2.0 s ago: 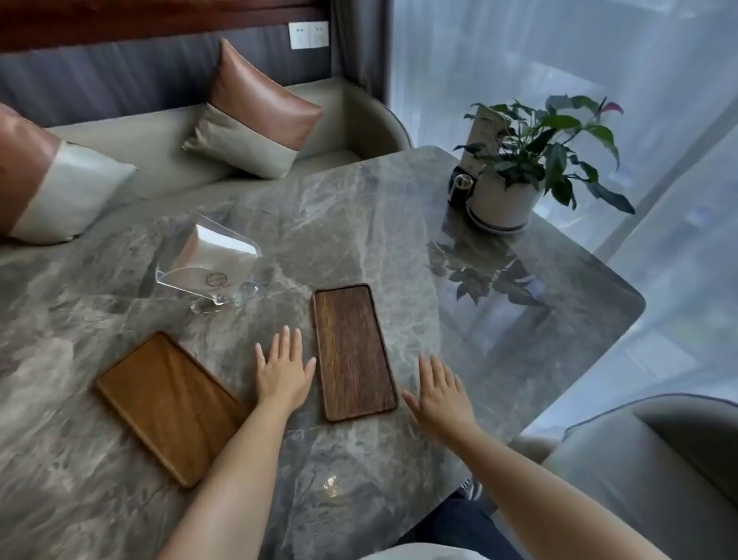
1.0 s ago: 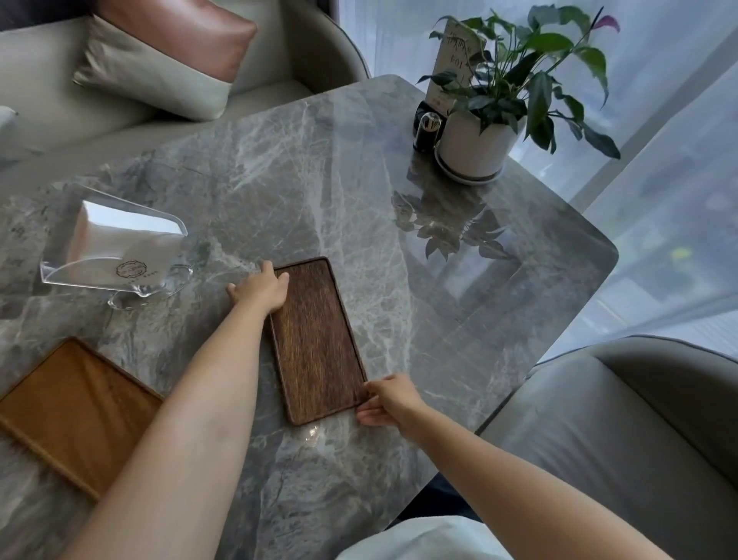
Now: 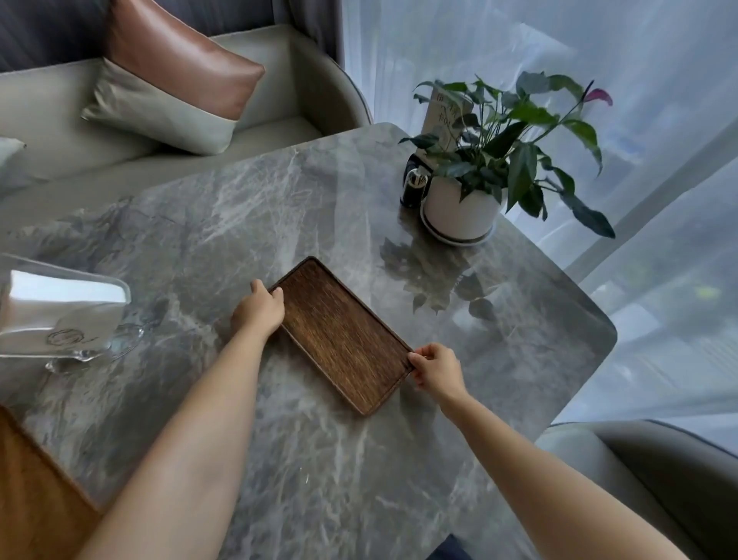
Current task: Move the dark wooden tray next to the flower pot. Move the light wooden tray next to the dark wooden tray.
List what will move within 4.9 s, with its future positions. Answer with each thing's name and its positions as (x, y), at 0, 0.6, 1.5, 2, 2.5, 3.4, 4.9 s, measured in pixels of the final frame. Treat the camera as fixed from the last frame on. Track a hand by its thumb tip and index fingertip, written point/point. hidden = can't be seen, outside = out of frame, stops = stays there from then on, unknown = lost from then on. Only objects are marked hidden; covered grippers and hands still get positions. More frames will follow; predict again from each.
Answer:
dark wooden tray: (341, 335) (403, 266) (412, 252) stops
light wooden tray: (25, 502) (25, 502) (25, 502) (25, 502) (25, 502) (25, 502) outside
left hand: (273, 288)/(257, 293) (349, 237)/(331, 237) (370, 226)/(348, 210) (300, 244)/(285, 211) (96, 412)/(63, 370) outside outside
right hand: (412, 355)/(414, 362) (465, 278)/(466, 282) (466, 267)/(471, 271) (420, 246)/(445, 229) (187, 323)/(217, 260) (53, 534)/(103, 493) (83, 415)/(85, 435)

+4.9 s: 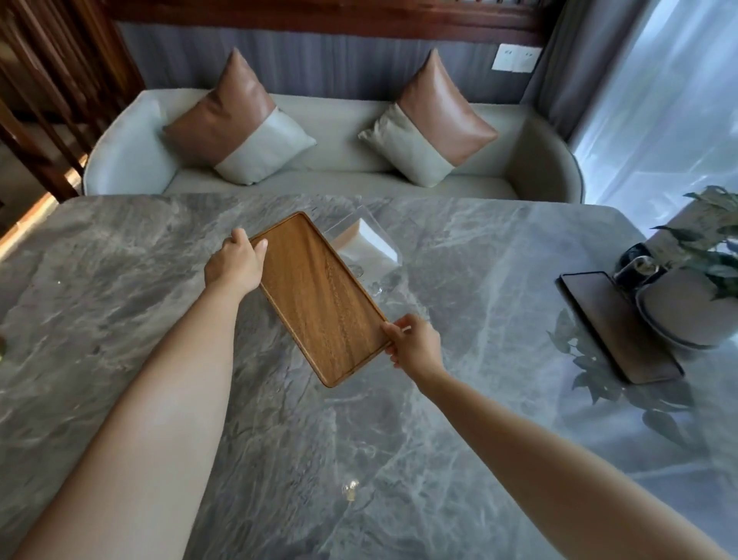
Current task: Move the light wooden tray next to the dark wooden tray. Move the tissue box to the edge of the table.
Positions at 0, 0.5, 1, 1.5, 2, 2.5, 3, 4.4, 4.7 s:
light wooden tray: (318, 298) (463, 269) (555, 316) (556, 333) (560, 329) (565, 328) stops
left hand: (259, 238)/(236, 240) (418, 197)/(391, 197) (520, 254)/(493, 247) (524, 282)/(499, 271) (528, 280)/(503, 271) (533, 283)/(509, 270) (527, 250)/(513, 222) (330, 260)/(325, 225) (336, 269)/(327, 239)
right hand: (385, 321)/(391, 333) (530, 307)/(536, 321) (614, 352)/(621, 368) (610, 368)/(613, 382) (609, 366)/(617, 379) (620, 363)/(630, 377) (619, 312)/(634, 313) (373, 269)/(387, 230) (379, 272)/(390, 242)

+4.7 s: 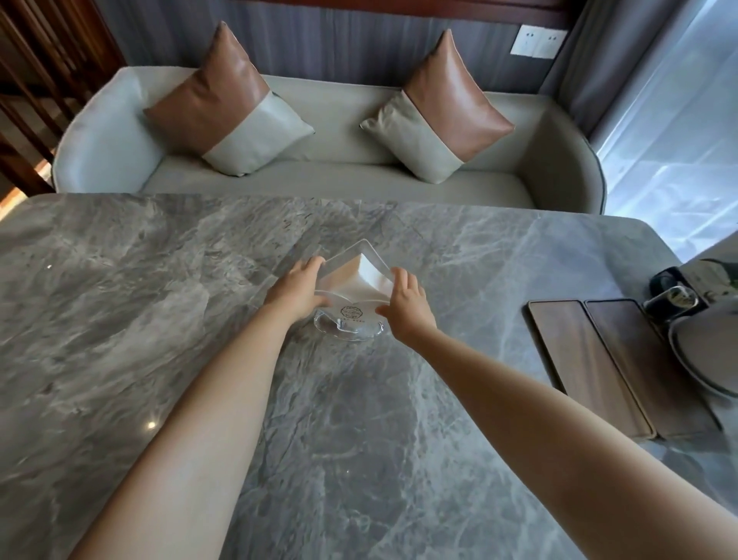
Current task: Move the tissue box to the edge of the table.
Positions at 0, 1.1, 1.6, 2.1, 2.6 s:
clear acrylic tissue box: (354, 290) (684, 377) outside outside outside
left hand: (329, 299)/(320, 261) (711, 389)/(716, 340) outside outside outside
right hand: (380, 305)/(393, 268) outside outside outside outside

